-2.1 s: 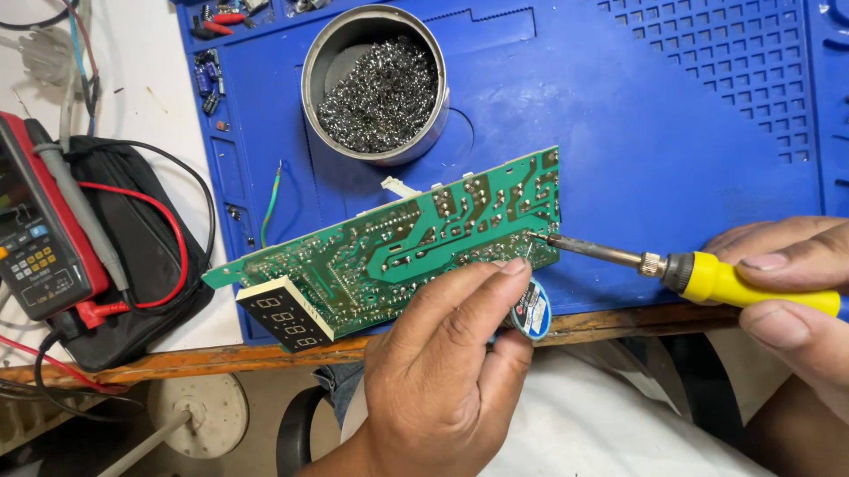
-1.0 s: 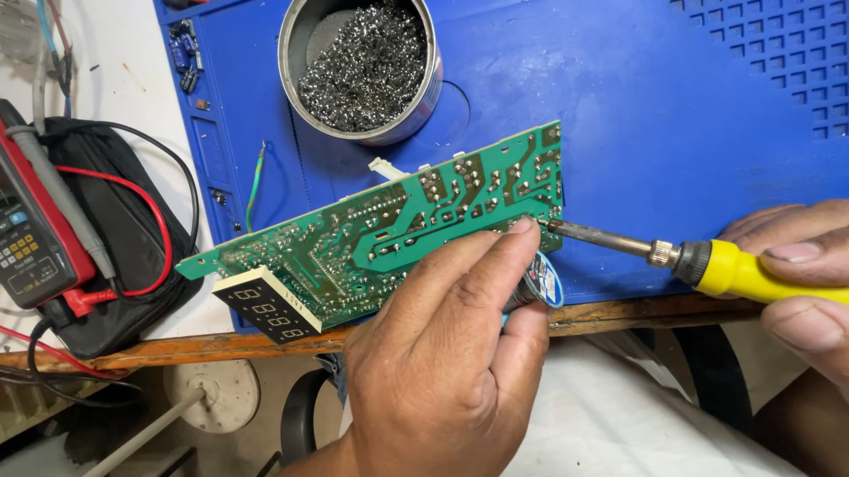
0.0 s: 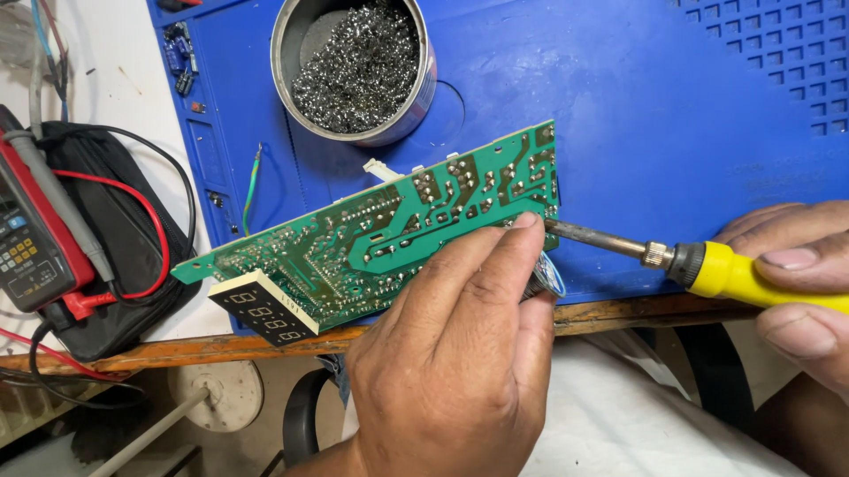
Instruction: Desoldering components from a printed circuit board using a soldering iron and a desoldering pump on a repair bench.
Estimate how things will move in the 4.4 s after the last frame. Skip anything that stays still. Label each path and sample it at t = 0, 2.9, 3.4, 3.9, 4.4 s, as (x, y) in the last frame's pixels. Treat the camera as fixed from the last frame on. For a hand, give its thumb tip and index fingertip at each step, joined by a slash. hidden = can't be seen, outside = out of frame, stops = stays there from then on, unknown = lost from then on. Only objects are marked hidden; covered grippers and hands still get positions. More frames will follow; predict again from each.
yellow and blue soldering iron: (710, 269) hidden hidden (738, 170) (700, 232)
small blue solder wire spool: (547, 276) (246, 48) stops
blue and silver desoldering pump: hidden hidden outside (352, 458) (471, 416)

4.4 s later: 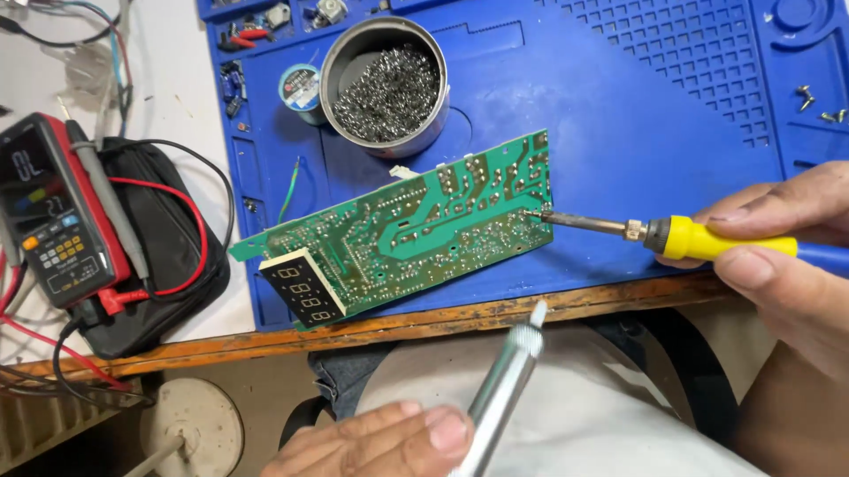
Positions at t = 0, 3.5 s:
blue and silver desoldering pump: (497, 397) (280, 104)
left hand: (439, 476)/(449, 419) (297, 154)/(239, 130)

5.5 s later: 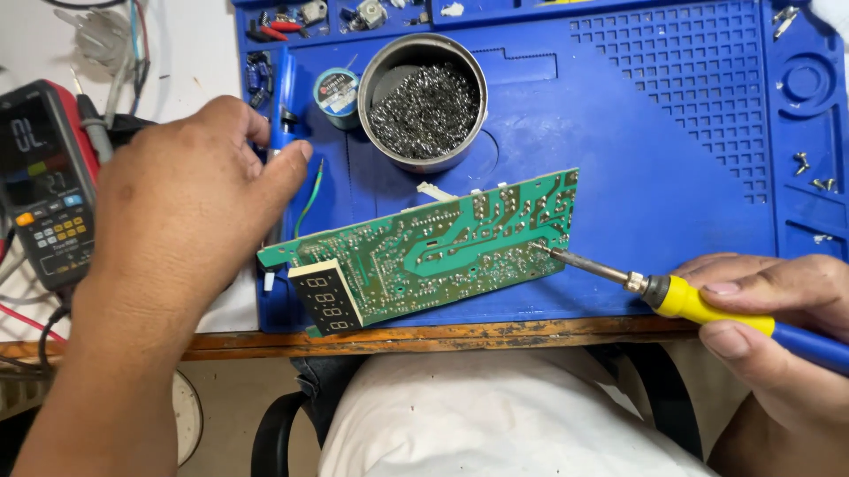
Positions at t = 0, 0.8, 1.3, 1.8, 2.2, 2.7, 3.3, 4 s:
yellow and blue soldering iron: (677, 298) hidden hidden (693, 272) (668, 266) (682, 271) (691, 267) (676, 275)
small blue solder wire spool: (338, 97) (338, 97) (338, 97) (348, 72) (374, 309) (682, 331) (684, 348) (656, 379)
blue and silver desoldering pump: (283, 133) (257, 140) stops
left hand: (302, 152)/(259, 151) outside outside (353, 116)/(337, 54) (402, 349)/(437, 213) (683, 351)/(692, 289) (711, 393)/(701, 326) (660, 352)/(683, 345)

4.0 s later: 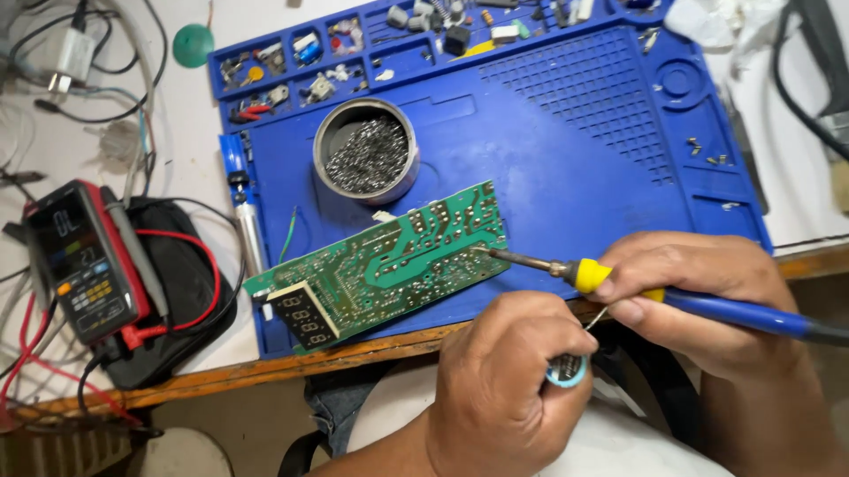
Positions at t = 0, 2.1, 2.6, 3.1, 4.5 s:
yellow and blue soldering iron: (594, 278) hidden hidden (612, 279) (599, 277)
small blue solder wire spool: (566, 368) (463, 300) (467, 298) stops
left hand: (571, 345)/(579, 336) (436, 282)/(460, 262) (440, 277)/(463, 260) stops

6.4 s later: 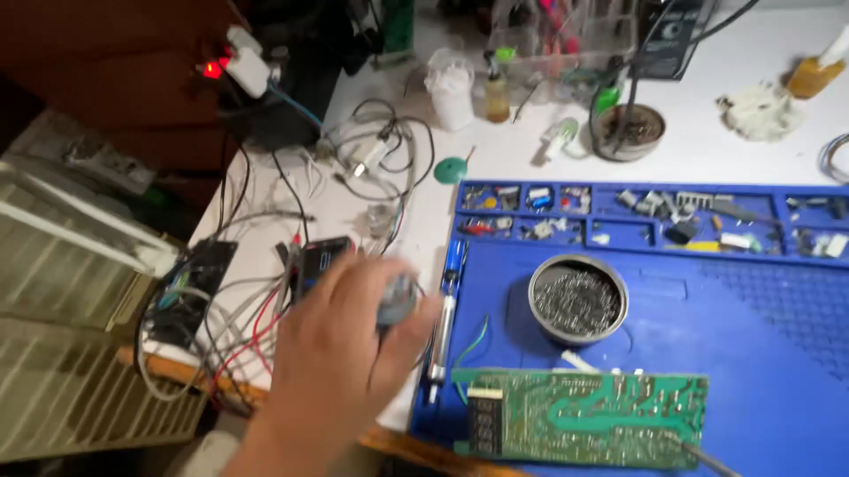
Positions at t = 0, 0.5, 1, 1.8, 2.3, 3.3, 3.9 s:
yellow and blue soldering iron: (710, 461) hidden hidden outside outside outside outside
small blue solder wire spool: (395, 299) (439, 201) (448, 201) stops
blue and silver desoldering pump: (444, 315) (444, 315) (435, 269) outside outside outside outside
left hand: (430, 313)/(409, 291) (433, 213)/(429, 185) (442, 272)/(413, 277) outside outside outside outside

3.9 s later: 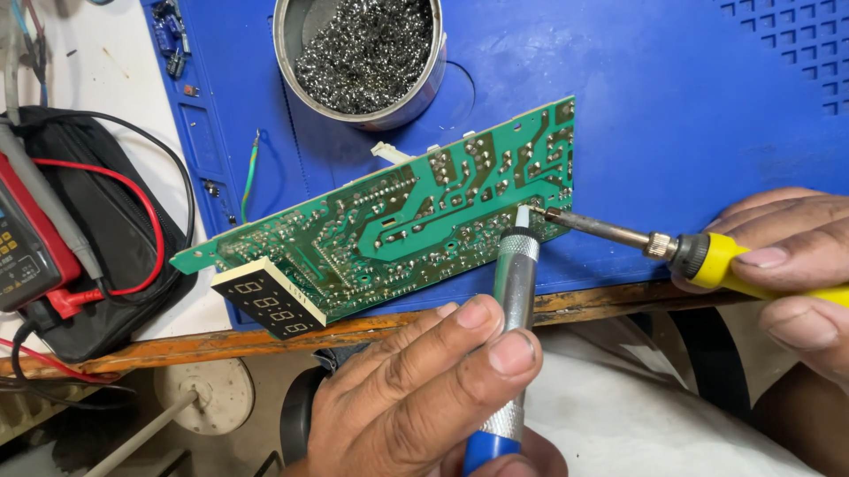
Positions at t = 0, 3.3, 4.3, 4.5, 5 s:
yellow and blue soldering iron: (712, 260) outside (761, 261) (747, 260) (758, 254)
blue and silver desoldering pump: (507, 358) hidden (181, 165) stops
left hand: (530, 462)/(512, 360) (203, 232)/(100, 113) (374, 303)/(318, 244) (379, 282)/(330, 232) (348, 268)/(324, 225)
right hand: (784, 309)/(745, 266) outside outside/(827, 256) outside/(807, 255) outside/(815, 246)

